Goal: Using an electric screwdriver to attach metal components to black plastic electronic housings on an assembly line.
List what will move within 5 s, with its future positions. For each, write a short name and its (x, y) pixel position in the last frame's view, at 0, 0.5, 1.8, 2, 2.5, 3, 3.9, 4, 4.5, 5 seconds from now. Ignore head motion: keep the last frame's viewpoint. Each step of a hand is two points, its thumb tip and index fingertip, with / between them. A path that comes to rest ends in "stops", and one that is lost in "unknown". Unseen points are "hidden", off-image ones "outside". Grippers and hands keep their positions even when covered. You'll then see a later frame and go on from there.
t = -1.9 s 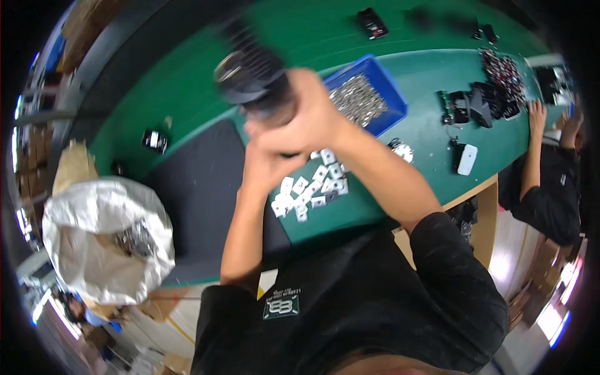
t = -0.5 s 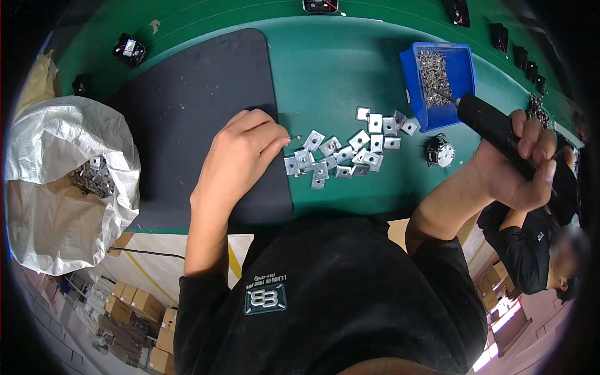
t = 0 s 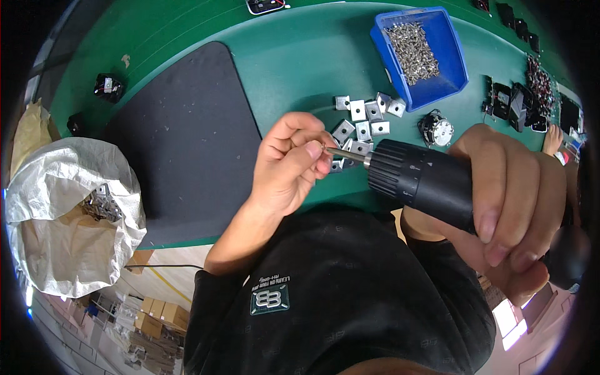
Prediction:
black electric screwdriver: (459, 192) (463, 194) (474, 218) (473, 223) (461, 227) (460, 229) (536, 176) (559, 188) (554, 203) (561, 187)
square metal plate: hidden hidden hidden hidden hidden hidden (287, 163) (283, 145) outside hidden
small silver screw: (324, 148) (332, 147) (362, 166) (365, 169) (363, 180) (365, 181) (435, 173) (464, 172) (473, 190) (505, 180)
left hand: (310, 141)/(313, 131) (315, 148)/(327, 139) (346, 162)/(357, 158) (350, 166)/(362, 160) (354, 183)/(357, 172) (358, 185)/(362, 175) (288, 163)/(284, 147) (281, 149)/(277, 134) outside outside
right hand: (520, 306)/(569, 240) (505, 294)/(567, 238) (498, 308)/(537, 284) (492, 308)/(529, 288) (483, 305)/(522, 290) (478, 304)/(515, 291) (527, 209)/(547, 127) (544, 227)/(572, 154) (533, 228)/(557, 170) (538, 195)/(557, 149)

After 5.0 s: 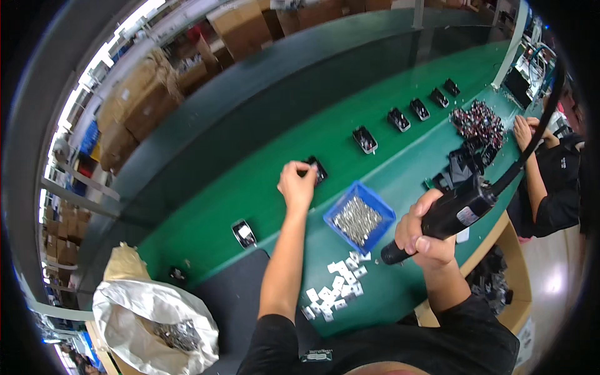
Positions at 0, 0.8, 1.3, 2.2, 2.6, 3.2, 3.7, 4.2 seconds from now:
black electric screwdriver: (445, 218) (406, 237) (344, 239) (322, 235) (324, 248) (387, 226) (423, 230) (440, 231)
black plastic housing: (316, 171) (302, 249) (304, 251) (308, 250) (307, 252) (293, 219) (285, 198) (285, 198)
square metal plate: hidden hidden (306, 247) (308, 246) (306, 249) (294, 215) (286, 196) (286, 196)
left hand: (312, 169)/(303, 166) (309, 246)/(295, 224) (320, 264)/(301, 234) (319, 265)/(304, 234) (320, 266)/(305, 237) (302, 230)/(283, 203) (273, 227)/(259, 200) (329, 257)/(320, 239)
right hand: (418, 246)/(423, 206) (409, 252)/(412, 208) (338, 239)/(348, 196) (316, 241)/(327, 207) (309, 255)/(320, 237) (359, 252)/(361, 225) (389, 246)/(401, 216) (404, 246)/(413, 213)

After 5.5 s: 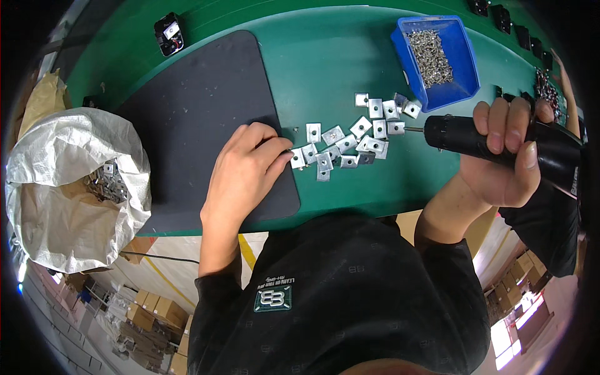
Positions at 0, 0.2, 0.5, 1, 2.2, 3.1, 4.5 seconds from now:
black electric screwdriver: (502, 143) (508, 146) (492, 162) (478, 174) (483, 170) (541, 171) (552, 183)
black plastic housing: outside outside outside outside outside outside (365, 2)
square metal plate: hidden hidden hidden hidden hidden (352, 125) outside
small silver screw: hidden hidden (340, 156) (354, 163) (387, 148) (477, 182) (473, 183)
left hand: (283, 157)/(284, 145) (290, 155)/(288, 147) (330, 159)/(329, 150) (349, 168)/(347, 153) (331, 155)/(329, 124) (303, 137)/(304, 124) outside
right hand: (531, 159)/(543, 92) (531, 163)/(546, 94) (530, 209)/(553, 138) (529, 246)/(557, 159) (503, 232)/(536, 158) (503, 216)/(511, 138) (531, 228)/(550, 158)

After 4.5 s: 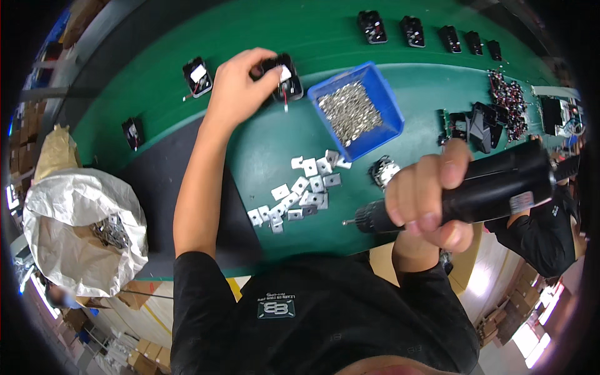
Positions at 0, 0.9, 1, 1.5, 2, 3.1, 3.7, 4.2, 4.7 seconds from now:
black electric screwdriver: (459, 197) (334, 99) (328, 96) (323, 87) (358, 69) (377, 87) (386, 97) (446, 166) (470, 192)
black plastic housing: (283, 78) (250, 121) (249, 121) (253, 119) (277, 112) (240, 63) stops
square metal plate: (285, 73) (265, 120) (264, 121) (265, 119) (279, 111) (240, 59) stops
small silver screw: (344, 223) (241, 114) (239, 114) hidden hidden hidden hidden hidden hidden
left hand: (279, 73)/(275, 61) (286, 151)/(277, 101) (286, 151)/(277, 101) (285, 149)/(279, 101) (293, 144)/(289, 95) (256, 212)/(260, 198) (247, 205)/(254, 198) (287, 224)/(285, 219) (300, 222)/(305, 219)
right hand: (439, 251)/(449, 173) (318, 95)/(353, 44) (308, 92)/(345, 42) (289, 99)/(323, 54) (307, 84)/(330, 33) (338, 123)/(355, 79) (342, 139)/(354, 87) (398, 211)/(388, 127) (440, 225)/(442, 137)

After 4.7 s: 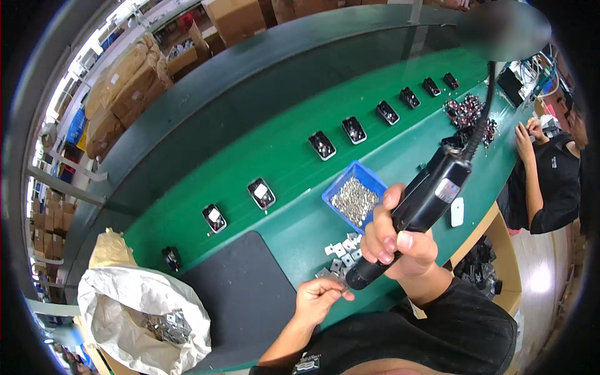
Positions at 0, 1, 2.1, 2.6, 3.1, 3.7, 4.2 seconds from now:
black electric screwdriver: (412, 214) (435, 225) (435, 197) (435, 185) (429, 180) (386, 189) (348, 169)
black plastic housing: (322, 144) (322, 144) (322, 144) (322, 144) (306, 152) (309, 209) (312, 208)
square metal plate: hidden hidden (325, 231) (303, 149) (305, 151) (307, 206) (311, 204)
small silver screw: (343, 292) (361, 263) (380, 225) (382, 209) hidden hidden (297, 201)
left hand: (336, 293)/(340, 290) (347, 248)/(348, 229) (323, 235)/(322, 228) (300, 155)/(294, 152) (303, 151)/(297, 141) (304, 219)/(298, 187) (321, 223)/(311, 188)
right hand: (400, 240)/(386, 195) (458, 253)/(449, 197) (433, 229)/(428, 186) (425, 219)/(423, 178) (417, 213)/(416, 175) (399, 192)/(382, 139) (342, 166)/(345, 131)

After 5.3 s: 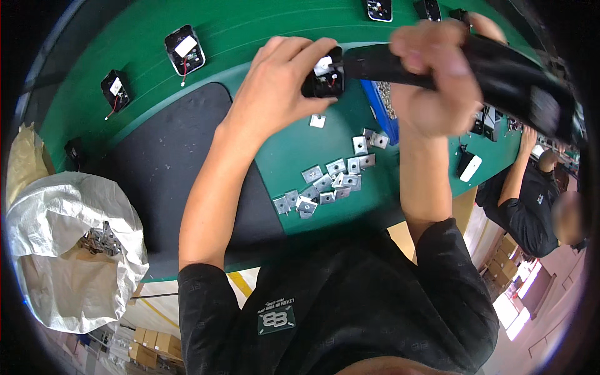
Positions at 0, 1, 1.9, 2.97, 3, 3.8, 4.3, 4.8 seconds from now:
black electric screwdriver: (459, 73) (519, 219) (517, 218) (486, 239) (486, 239) (485, 241) (506, 240) (519, 209)
black plastic housing: (324, 73) (168, 63) stops
square metal plate: (323, 66) (169, 58) stops
square metal plate: hidden hidden hidden hidden hidden hidden (370, 144) outside
small silver screw: hidden hidden hidden (392, 210) (393, 210) (415, 223) (445, 211) (463, 180)
left hand: (324, 92)/(336, 40) (398, 101)/(402, 96) (415, 146)/(422, 139) (387, 212)/(398, 207) (387, 211)/(398, 206) (387, 208)/(399, 196) (356, 147)/(362, 138) outside
right hand: (464, 76)/(492, 29) (524, 252)/(552, 226) (534, 266)/(554, 235) (512, 299)/(522, 281) (509, 298)/(519, 281) (496, 292)/(527, 280) (489, 274)/(520, 249) (496, 241)/(524, 205)

